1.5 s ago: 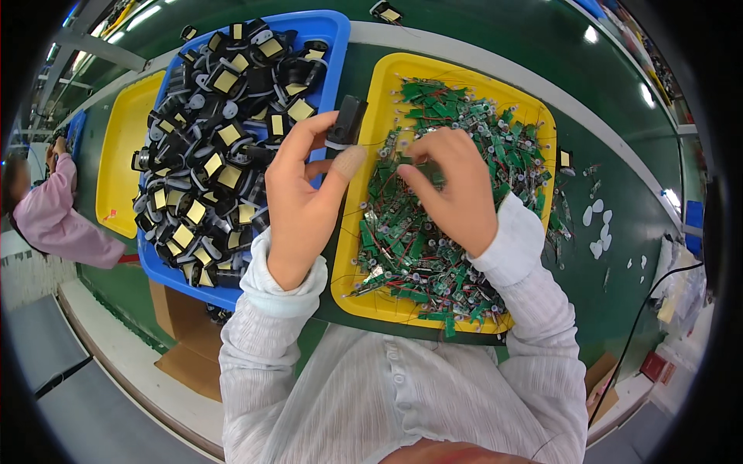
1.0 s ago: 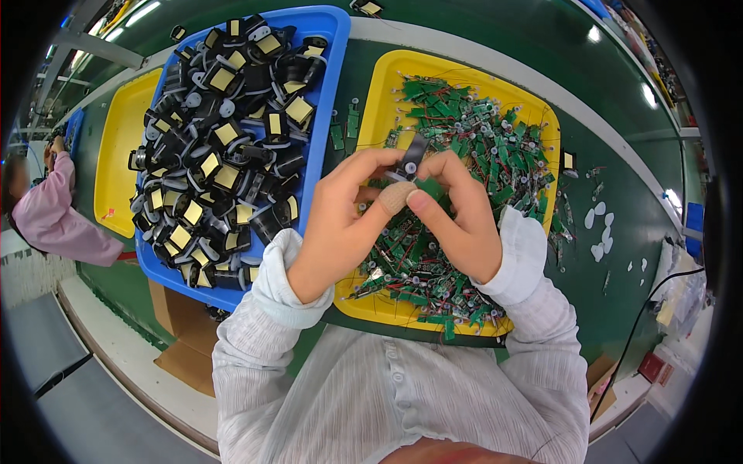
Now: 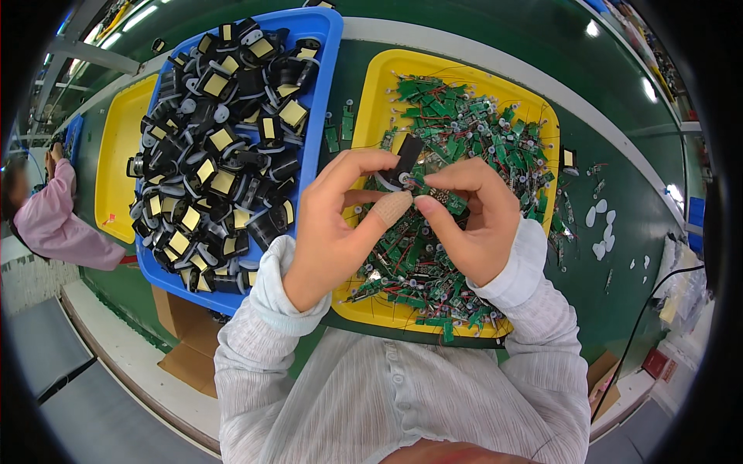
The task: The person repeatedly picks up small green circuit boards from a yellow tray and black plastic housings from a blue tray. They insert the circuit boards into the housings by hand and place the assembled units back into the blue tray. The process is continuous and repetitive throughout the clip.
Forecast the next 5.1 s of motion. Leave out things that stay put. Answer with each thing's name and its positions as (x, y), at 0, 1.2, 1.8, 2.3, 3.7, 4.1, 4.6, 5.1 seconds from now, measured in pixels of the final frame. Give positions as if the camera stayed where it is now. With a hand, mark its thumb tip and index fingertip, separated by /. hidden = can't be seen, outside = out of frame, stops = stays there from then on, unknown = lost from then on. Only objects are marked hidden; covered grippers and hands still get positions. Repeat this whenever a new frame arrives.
black plastic housing with grey cap: (403, 162) (413, 181) (411, 176) (377, 177) (401, 194) (406, 177) (399, 170) (468, 71)
small green circuit board: (423, 188) (411, 210) (407, 205) (413, 199) (420, 211) (413, 200) (417, 192) hidden
left hand: (403, 200)/(395, 164) (395, 209)/(399, 183) (386, 201)/(392, 182) (384, 197)/(367, 149) (403, 215)/(402, 167) (407, 203)/(409, 138) (403, 196)/(405, 147) (301, 146)/(269, 128)
right hand: (422, 205)/(431, 182) (405, 232)/(415, 200) (403, 220)/(410, 197) (419, 214)/(422, 192) (424, 211)/(419, 218) (416, 207)/(430, 205) (418, 206)/(421, 194) (486, 107)/(497, 97)

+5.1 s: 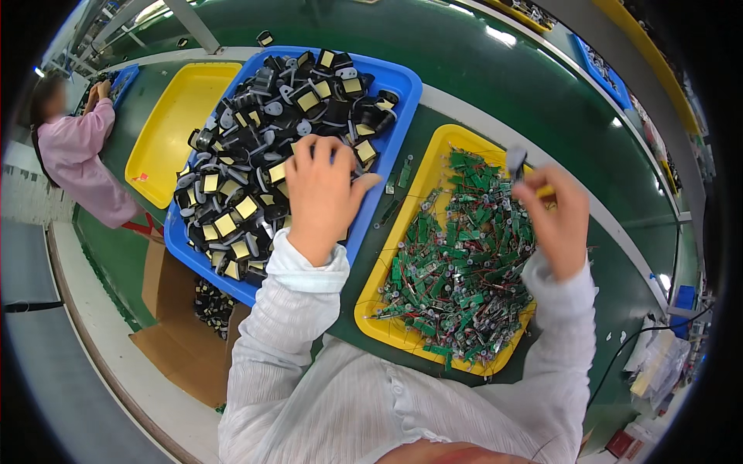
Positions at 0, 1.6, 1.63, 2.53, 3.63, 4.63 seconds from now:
black plastic housing with grey cap: (518, 164) (500, 116) stops
black plastic housing with grey cap: hidden (456, 211) (461, 214) (470, 211) (481, 226) (462, 238)
small green circuit board: hidden (487, 230) (483, 233) (471, 245) (467, 252) (469, 257)
left hand: (370, 179)/(351, 156) (445, 233)/(441, 207) (446, 236)/(443, 209) (450, 249)/(444, 217) (454, 255)/(457, 232) (447, 247)/(449, 218)
right hand: (519, 189)/(527, 184) (497, 234)/(504, 221) (492, 240)/(502, 227) (472, 259)/(485, 252) (465, 259)/(461, 251) (473, 262)/(474, 249)

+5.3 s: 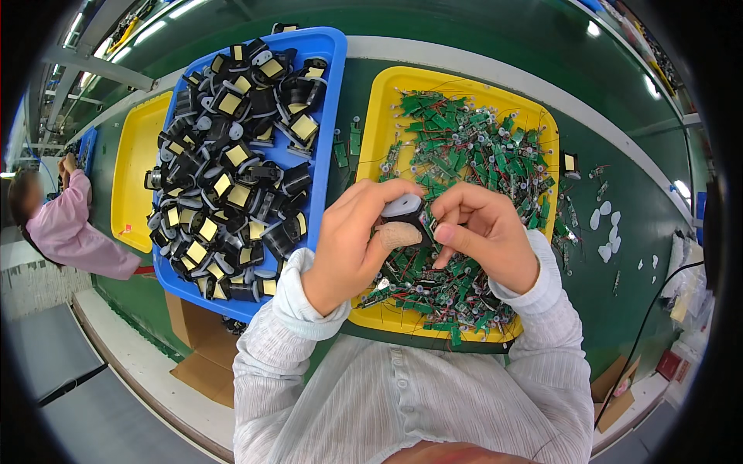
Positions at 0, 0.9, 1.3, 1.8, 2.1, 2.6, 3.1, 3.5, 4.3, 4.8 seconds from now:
black plastic housing with grey cap: (404, 216) (434, 207) (427, 219) (403, 223) (333, 166) (476, 40) (429, 39) stops
black plastic housing with grey cap: hidden hidden hidden hidden hidden hidden hidden hidden (367, 160) (413, 216)
small green circuit board: hidden hidden hidden hidden hidden hidden hidden hidden (425, 228) (468, 211)
left hand: (418, 234)/(412, 192) (421, 237)/(435, 177) (410, 239)/(425, 190) (418, 247)/(428, 199) (408, 229)/(381, 132) (289, 171)/(266, 165) (286, 183)/(269, 174) (277, 193)/(266, 173) (340, 161)/(346, 139) (415, 228)/(417, 190)
right hand: (434, 231)/(431, 220) (427, 236)/(438, 231) (422, 248)/(434, 240) (425, 245)/(433, 235) (436, 187)/(439, 175) (490, 49)/(494, 43) (421, 220)/(406, 207) (422, 234)/(419, 222) (428, 241)/(431, 227) (478, 214)/(463, 202)

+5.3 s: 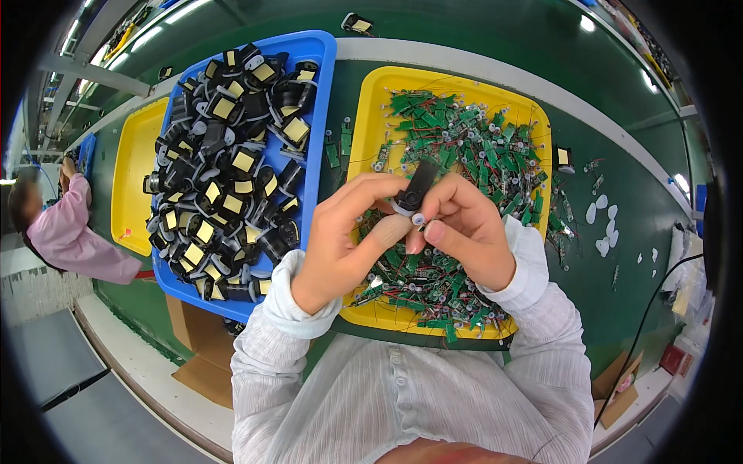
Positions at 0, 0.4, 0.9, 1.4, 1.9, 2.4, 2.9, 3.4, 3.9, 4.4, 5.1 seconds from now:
black plastic housing with grey cap: (416, 189) (414, 185) (406, 178) (406, 182) (415, 190) (406, 193) (402, 192) (387, 211) (392, 214) (389, 218) (397, 204)
small green circuit board: (426, 223) (445, 204) (423, 213) (417, 216) (431, 211) (419, 222) (409, 223) (422, 218) (422, 222) (415, 226) (414, 229)
left hand: (401, 223)/(401, 190) (410, 228)/(403, 190) (410, 223)/(399, 189) (399, 218)/(396, 199) (399, 220)/(404, 196) (389, 222)/(394, 201) (388, 220)/(385, 199) (385, 215)/(386, 180) (393, 221)/(397, 187) (401, 234)/(395, 192) (408, 238)/(412, 164)
right hand: (425, 231)/(425, 216) (439, 215)/(442, 196) (428, 222)/(433, 209) (427, 225)/(430, 216) (419, 224)/(429, 199) (419, 234)/(419, 214) (418, 228)/(416, 213) (434, 223)/(432, 209) (431, 227)/(430, 210) (422, 229)/(416, 222) (419, 237)/(426, 227)

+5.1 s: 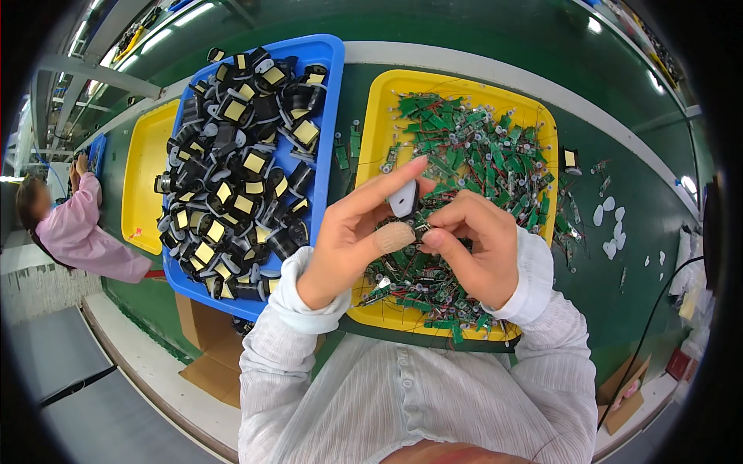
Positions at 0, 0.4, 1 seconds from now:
black plastic housing with grey cap: (404, 205) (406, 207) (473, 40)
left hand: (415, 238)/(419, 166) (412, 239)/(418, 176) (280, 164)/(257, 165)
right hand: (426, 237)/(432, 228) (424, 234)/(425, 219) (481, 40)/(481, 37)

